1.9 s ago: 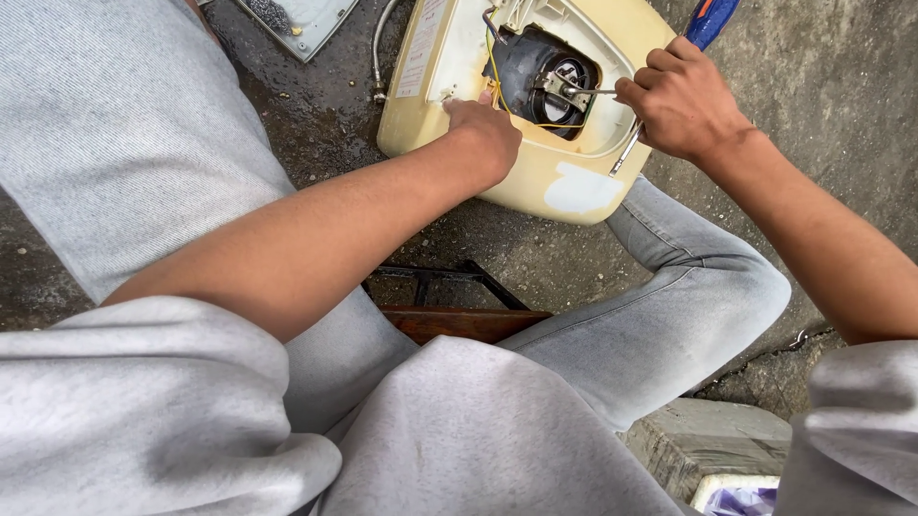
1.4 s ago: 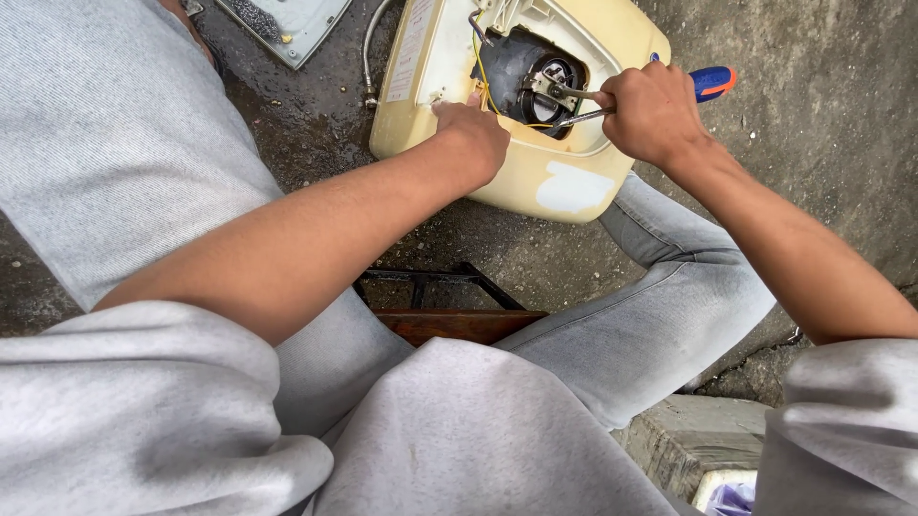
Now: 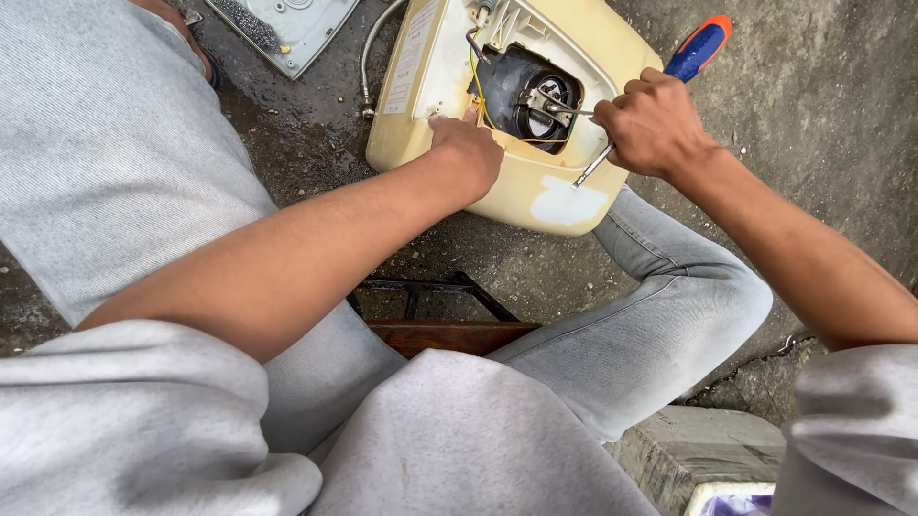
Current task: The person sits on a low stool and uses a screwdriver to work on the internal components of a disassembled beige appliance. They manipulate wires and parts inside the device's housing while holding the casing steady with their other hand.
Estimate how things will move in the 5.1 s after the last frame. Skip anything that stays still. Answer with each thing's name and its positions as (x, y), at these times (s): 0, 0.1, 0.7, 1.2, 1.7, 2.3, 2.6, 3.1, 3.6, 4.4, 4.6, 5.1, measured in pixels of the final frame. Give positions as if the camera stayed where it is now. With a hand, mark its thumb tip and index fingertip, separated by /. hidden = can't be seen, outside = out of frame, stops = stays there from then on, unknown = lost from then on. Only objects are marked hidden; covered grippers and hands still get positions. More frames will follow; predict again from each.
blue and orange screwdriver: (687, 62) (691, 87) (718, 95) (677, 36) (668, 37) (694, 54) (696, 115) (711, 98) (688, 39) (666, 38) (686, 34) (696, 98)
left hand: (470, 175)/(484, 155) (470, 175)/(484, 156) (471, 175)/(487, 153) (474, 176)/(487, 151) (474, 177)/(488, 151) (474, 177)/(490, 151) (478, 164)/(485, 155) (480, 159)/(486, 153) (482, 163)/(488, 158) (473, 182)/(489, 149) (469, 177)/(493, 144) (471, 185)/(489, 158)
right hand: (624, 130)/(628, 131) (613, 128)/(624, 141) (612, 115)/(635, 133) (613, 109)/(616, 105) (612, 110)/(628, 109) (627, 121)/(640, 129) (608, 117)/(600, 126) (628, 136)/(632, 143) (627, 115)/(626, 109) (605, 116)/(618, 116) (629, 114)/(617, 100) (616, 138)/(625, 145)

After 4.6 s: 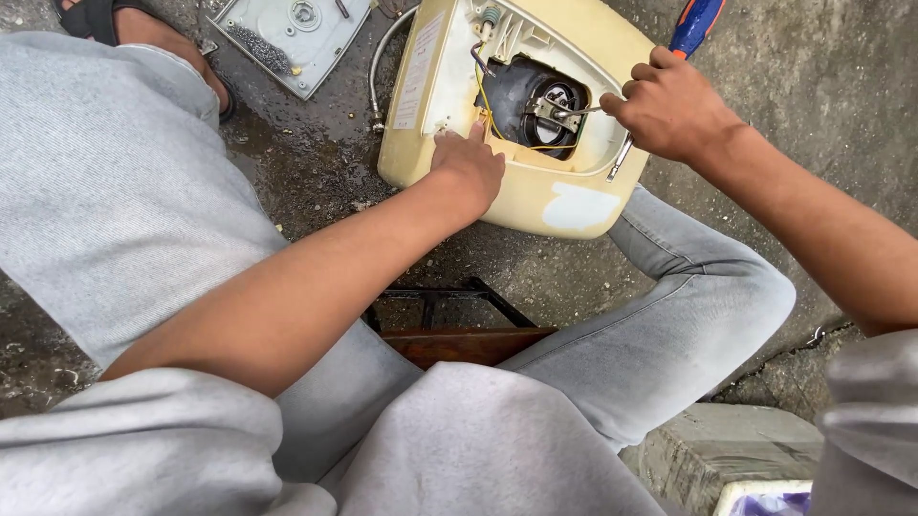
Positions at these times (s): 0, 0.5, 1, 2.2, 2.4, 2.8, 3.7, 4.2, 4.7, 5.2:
blue and orange screwdriver: (688, 34) (701, 99) (699, 125) (673, 67) (678, 46) (693, 73) (702, 68) (682, 63) (695, 71) (694, 138)
left hand: (475, 188)/(498, 153) (478, 195)/(494, 167) (490, 171)/(492, 162) (479, 199)/(494, 161) (478, 200)/(496, 160) (478, 192)/(493, 161) (467, 204)/(488, 157) (470, 204)/(493, 156) (470, 197)/(492, 158) (469, 227)/(490, 147)
right hand: (633, 117)/(621, 103) (621, 141)/(631, 148) (607, 139)/(614, 154) (614, 126)/(618, 123) (625, 120)/(624, 113) (630, 139)/(638, 141) (636, 134)/(627, 125) (621, 128)/(620, 123) (627, 141)/(632, 139) (613, 134)/(592, 132)

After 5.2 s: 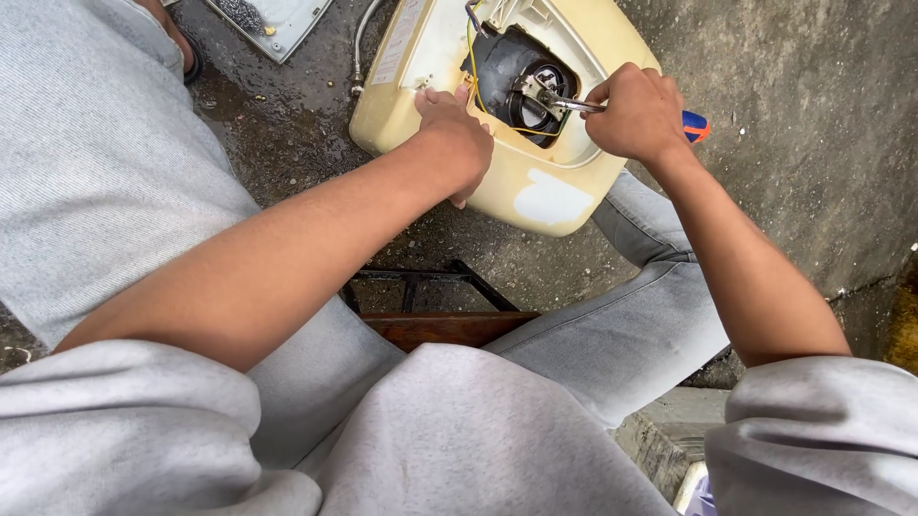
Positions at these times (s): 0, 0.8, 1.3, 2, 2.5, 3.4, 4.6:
blue and orange screwdriver: (690, 125) (697, 31) (682, 32) (706, 82) (690, 114) (667, 38) (680, 54)
left hand: (456, 210)/(480, 126) (474, 160)/(478, 140) (472, 157)/(478, 143) (460, 179)/(480, 134) (464, 156)/(473, 138) (449, 172)/(475, 143) (487, 222)/(528, 156)
right hand: (608, 117)/(586, 115) (632, 120)/(626, 106) (620, 111)/(616, 105) (606, 114)/(606, 113) (599, 119)/(600, 133) (611, 107)/(619, 114) (613, 122)/(622, 120)

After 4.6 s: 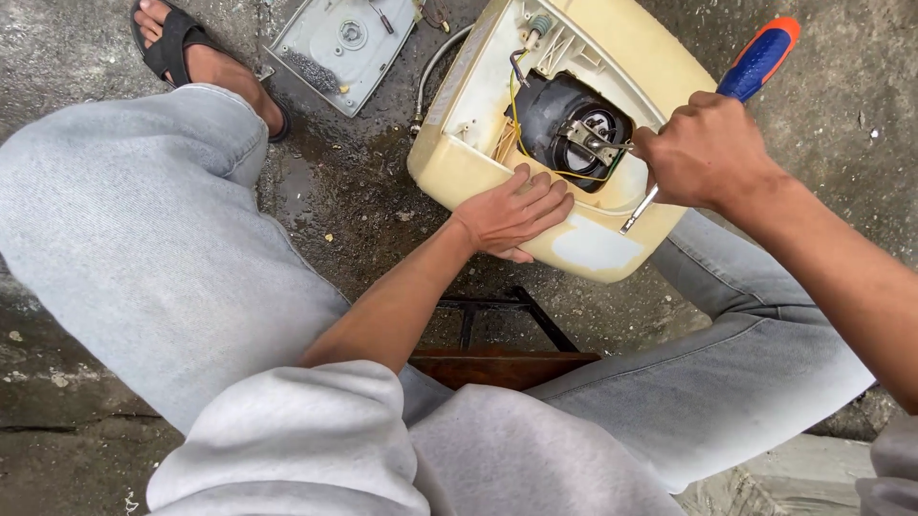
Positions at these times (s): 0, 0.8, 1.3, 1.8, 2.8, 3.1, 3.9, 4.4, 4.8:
blue and orange screwdriver: (742, 82) (744, 192) (767, 192) (775, 94) (706, 70) (692, 62) (661, 202) (654, 194) (764, 143)
metal socket wrench: (615, 146) (609, 150) (621, 154) (634, 149) (614, 147) (610, 142) (614, 144) stops
right hand: (664, 157)/(675, 155) (627, 165)/(637, 172) (646, 166)/(655, 178) (668, 158)/(687, 162) (656, 149)/(671, 155) (660, 135)/(666, 140) (660, 145)/(670, 146) (647, 150)/(677, 144) (638, 159)/(657, 163)

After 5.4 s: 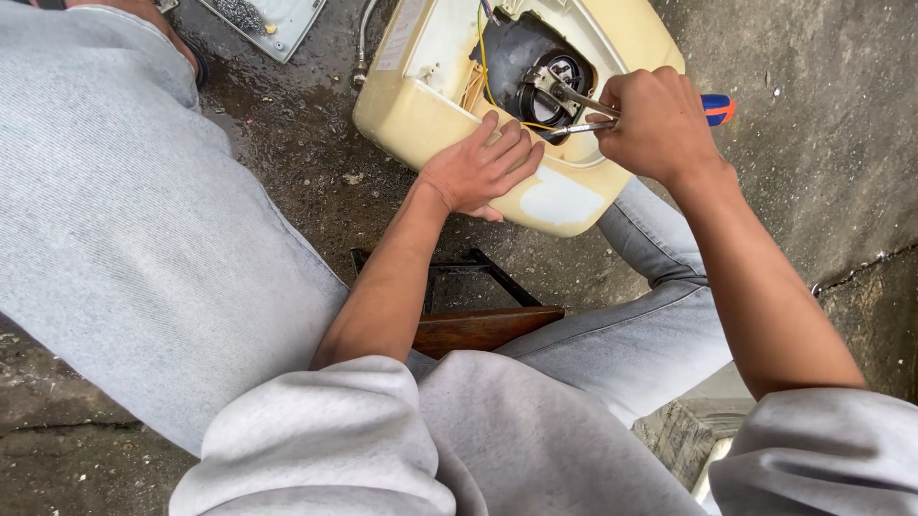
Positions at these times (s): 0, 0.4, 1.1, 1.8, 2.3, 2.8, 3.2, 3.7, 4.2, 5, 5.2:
blue and orange screwdriver: (710, 110) (732, 67) (706, 14) (701, 17) (690, 36) (713, 30) (714, 25) (720, 41) (719, 96) (694, 147) (707, 139)
right hand: (623, 131)/(618, 123) (629, 104)/(596, 77) (633, 99)/(594, 86) (631, 96)/(596, 88) (614, 101)/(594, 98) (601, 76)/(636, 93) (608, 70)/(637, 91) (612, 65)/(641, 96) (611, 78)/(630, 109) (609, 85)/(621, 112) (600, 94)/(625, 116)

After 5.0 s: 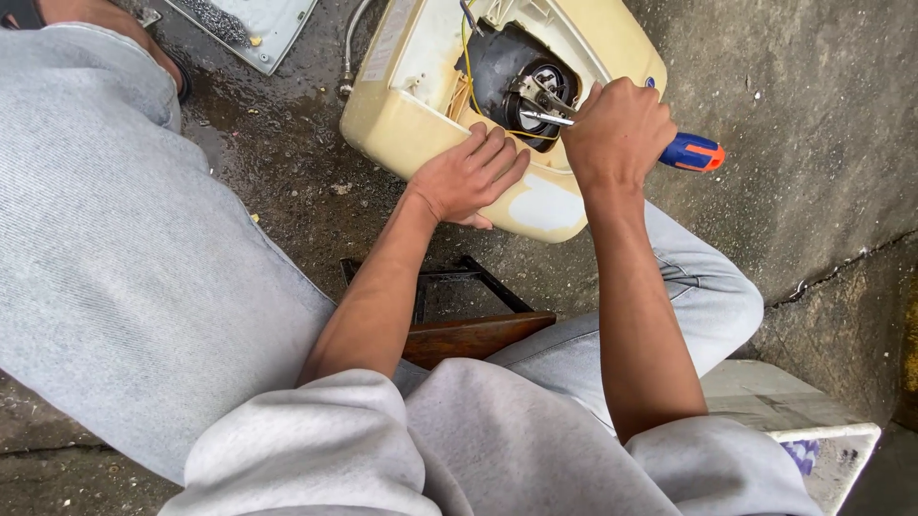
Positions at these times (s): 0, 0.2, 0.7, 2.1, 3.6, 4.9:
blue and orange screwdriver: (681, 151) (694, 142) (723, 85) (685, 43) (691, 44) (688, 117)
metal socket wrench: (561, 106) (566, 105) (578, 97) (567, 103) (562, 97) (557, 106)
right hand: (596, 90)/(608, 117) (588, 100)/(613, 121) (613, 105)/(608, 102) (618, 108)/(614, 110) (581, 73)/(618, 96) (597, 84)/(608, 109)

